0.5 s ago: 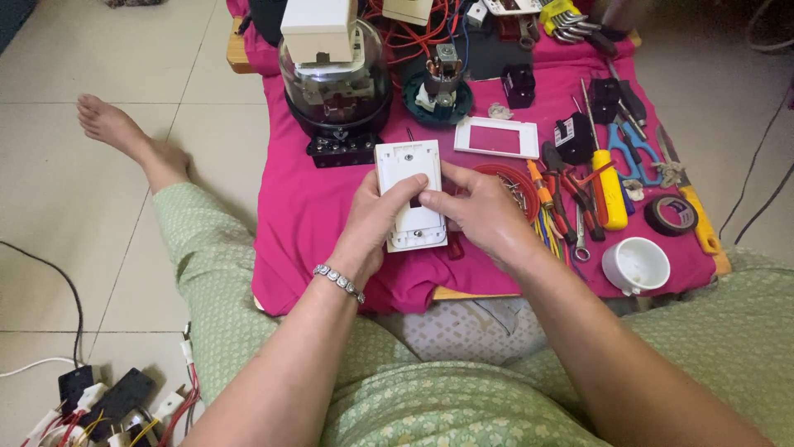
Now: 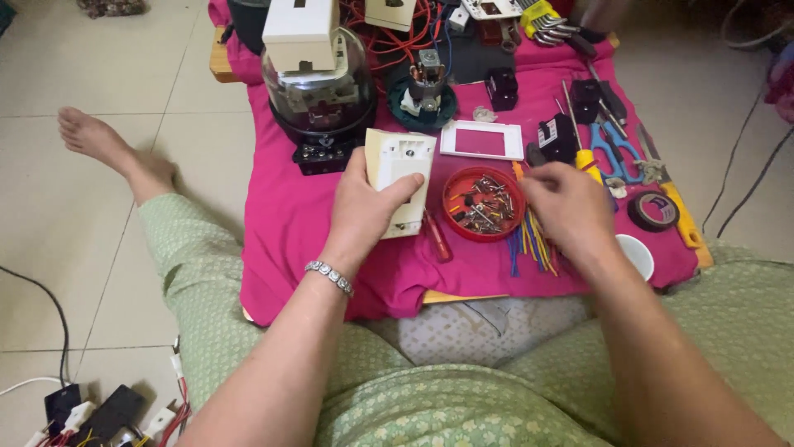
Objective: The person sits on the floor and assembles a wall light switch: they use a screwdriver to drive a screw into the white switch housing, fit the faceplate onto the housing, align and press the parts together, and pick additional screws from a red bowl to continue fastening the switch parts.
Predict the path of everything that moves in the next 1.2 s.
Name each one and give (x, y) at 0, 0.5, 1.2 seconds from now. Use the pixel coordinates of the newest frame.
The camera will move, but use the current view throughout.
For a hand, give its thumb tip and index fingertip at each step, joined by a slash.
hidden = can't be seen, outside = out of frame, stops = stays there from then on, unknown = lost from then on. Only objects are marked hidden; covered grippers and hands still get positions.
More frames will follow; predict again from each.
left hand: (426, 183)/(393, 166) (408, 178)/(379, 155) (406, 176)/(375, 149)
right hand: (522, 186)/(528, 178) (574, 196)/(608, 174) (611, 173)/(614, 175)

